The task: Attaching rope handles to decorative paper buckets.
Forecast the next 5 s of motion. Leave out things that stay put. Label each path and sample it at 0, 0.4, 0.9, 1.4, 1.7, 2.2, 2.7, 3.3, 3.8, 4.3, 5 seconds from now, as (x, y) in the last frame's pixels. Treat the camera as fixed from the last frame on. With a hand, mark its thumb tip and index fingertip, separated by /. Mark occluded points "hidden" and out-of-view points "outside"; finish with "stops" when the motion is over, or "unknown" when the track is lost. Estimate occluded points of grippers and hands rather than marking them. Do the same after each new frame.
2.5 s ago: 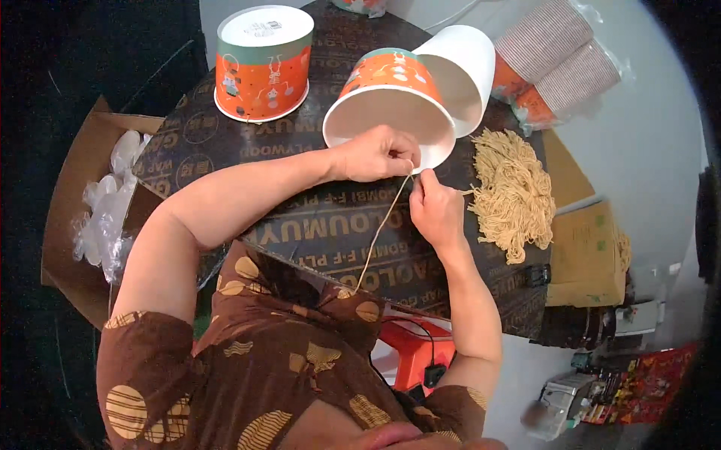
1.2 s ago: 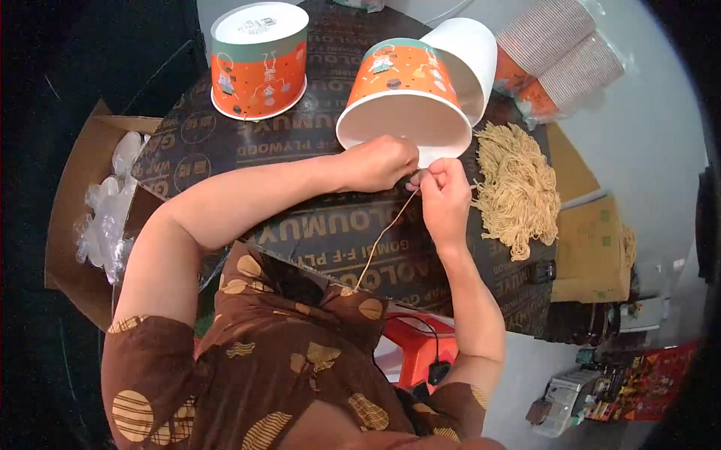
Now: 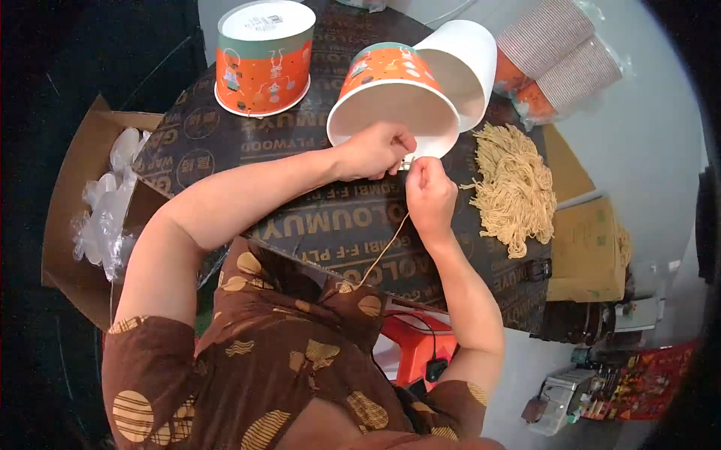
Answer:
orange printed paper bucket: (393, 103) (394, 103) (392, 104) (400, 104) (401, 103) (391, 103) (375, 92) (398, 112) (435, 104) (433, 67) (423, 67)
tan rope handle: (397, 233) (398, 230) (397, 228) (398, 227) (397, 227) (403, 228) (400, 227) (410, 216) (411, 191) (413, 152) (400, 145)
left hand: (404, 154)/(410, 153) (399, 163)/(398, 159) (399, 160)/(394, 164) (401, 160)/(398, 162) (400, 166)/(393, 168) (393, 150)/(390, 151) (416, 142)/(449, 112) (350, 97)/(334, 111) (389, 113)/(390, 141) (404, 94)/(403, 148) unknown
right hand: (414, 164)/(417, 166) (412, 164)/(418, 163) (408, 168)/(410, 167) (412, 165)/(412, 165) (413, 164)/(411, 166) (416, 177)/(418, 181) (410, 174)/(413, 176) (414, 181)/(412, 181) (409, 184)/(403, 189) (462, 160)/(452, 157) (476, 164)/(478, 145)

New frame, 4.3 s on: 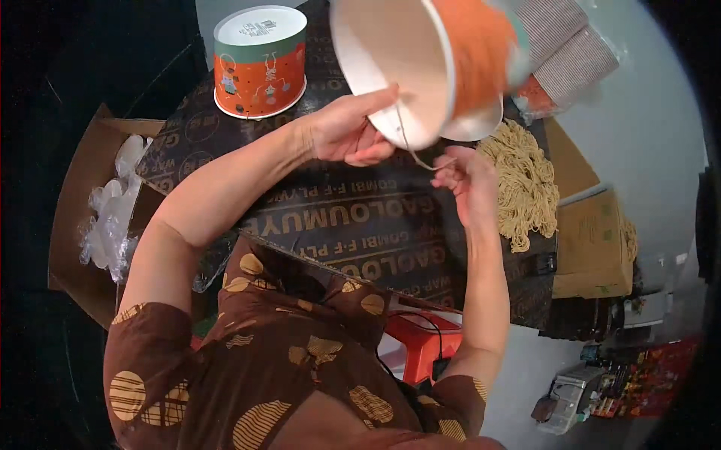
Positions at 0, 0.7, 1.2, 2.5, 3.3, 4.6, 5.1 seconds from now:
orange printed paper bucket: (422, 62) (412, 63) (405, 64) (419, 95) (409, 95) (371, 110) (371, 112)
tan rope handle: (410, 148) (394, 141) (404, 141) (394, 152) (381, 136) (368, 182) (353, 190)
right hand: (459, 154)/(448, 151) (471, 156)/(473, 137) (462, 158)/(457, 160) (426, 174)/(433, 174) (428, 171)/(427, 171) (403, 166)/(406, 184) (402, 167)/(401, 184)

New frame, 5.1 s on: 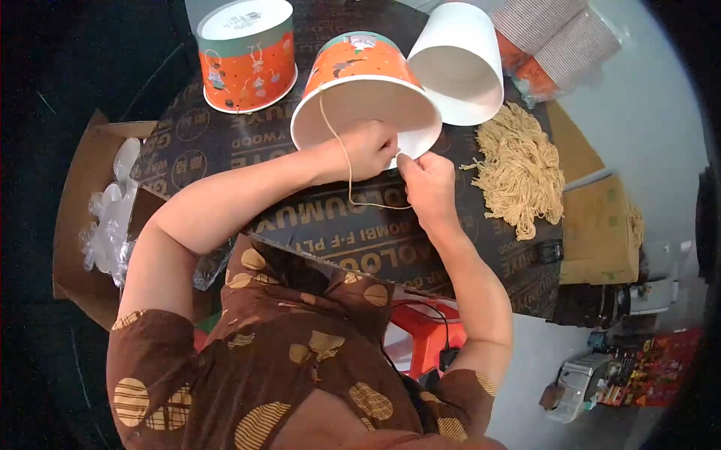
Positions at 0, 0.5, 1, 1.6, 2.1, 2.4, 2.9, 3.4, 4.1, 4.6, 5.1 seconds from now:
orange printed paper bucket: (366, 99) (371, 98) (368, 97) (368, 97) (377, 98) (379, 97) (385, 97) (385, 97) (384, 97) (380, 96) (378, 95)
tan rope handle: (350, 180) (350, 180) (343, 180) (346, 181) (379, 169) (384, 165) (396, 136) (389, 154) stops
left hand: (391, 152)/(387, 153) (392, 153)/(386, 152) (384, 148)/(382, 151) (391, 155)/(381, 151) (390, 157)/(377, 162) (404, 153)/(395, 162) (398, 167)/(397, 168) (401, 164)/(396, 166) (396, 166)/(392, 163) (395, 165)/(393, 163) (397, 159)/(392, 158)
right hand: (400, 155)/(400, 172) (401, 153)/(406, 173) (399, 154)/(409, 175) (402, 156)/(407, 177) (405, 160)/(406, 178) (408, 162)/(404, 175) (413, 165)/(416, 170) (425, 161)/(422, 162) (404, 167)/(408, 165) (401, 171)/(406, 172) (415, 150)/(416, 144)

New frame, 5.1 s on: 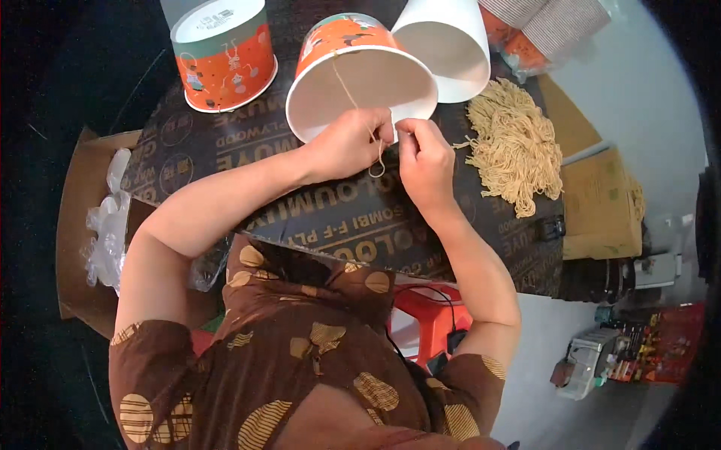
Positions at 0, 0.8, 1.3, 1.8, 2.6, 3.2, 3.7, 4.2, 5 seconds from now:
left hand: (385, 142)/(380, 142) (384, 132)/(380, 123) (381, 138)/(377, 128) (369, 129)/(365, 130) (388, 137)/(378, 145) (379, 137)/(381, 144) stops
right hand: (404, 132)/(405, 125) (396, 137)/(393, 121) (392, 140)/(395, 136) (392, 158)/(394, 156) (398, 154)/(400, 151) (399, 143)/(395, 130) (403, 145)/(404, 141) (400, 143)/(403, 143) (391, 155)/(403, 160)

